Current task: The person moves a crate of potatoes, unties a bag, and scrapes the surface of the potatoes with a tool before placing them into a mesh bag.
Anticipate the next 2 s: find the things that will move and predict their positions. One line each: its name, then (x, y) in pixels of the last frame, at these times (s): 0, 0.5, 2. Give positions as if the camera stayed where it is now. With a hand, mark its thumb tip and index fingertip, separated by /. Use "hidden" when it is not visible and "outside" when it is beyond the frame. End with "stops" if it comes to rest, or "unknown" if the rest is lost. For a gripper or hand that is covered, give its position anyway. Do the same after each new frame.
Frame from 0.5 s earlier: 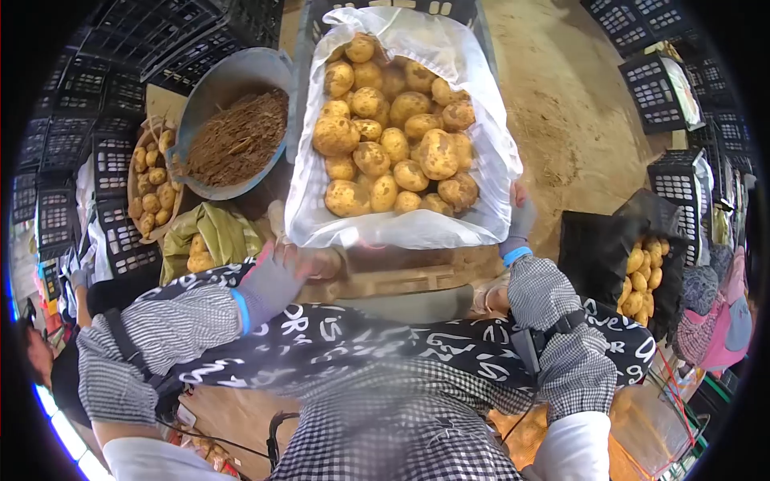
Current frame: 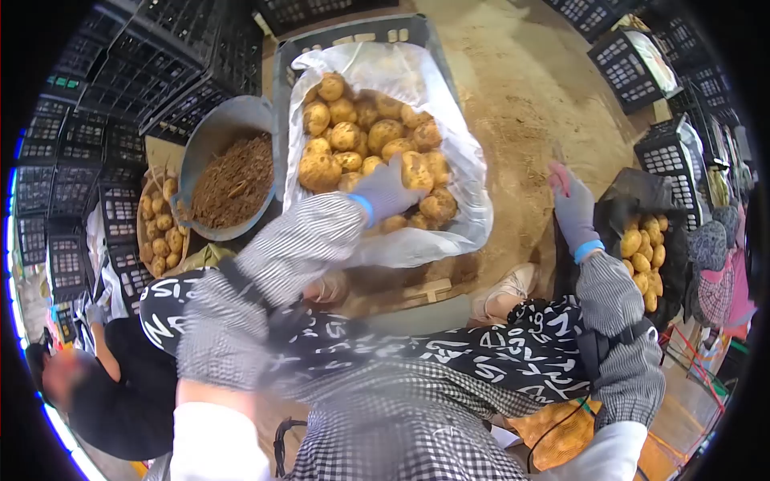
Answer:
large yellow potato: (415, 172) (418, 208) (448, 242)
left hand: (424, 191)/(397, 159) (401, 174)/(439, 184) (434, 231)/(425, 197)
right hand: (557, 179)/(556, 169) (480, 234)/(482, 198) (453, 259)/(472, 212)

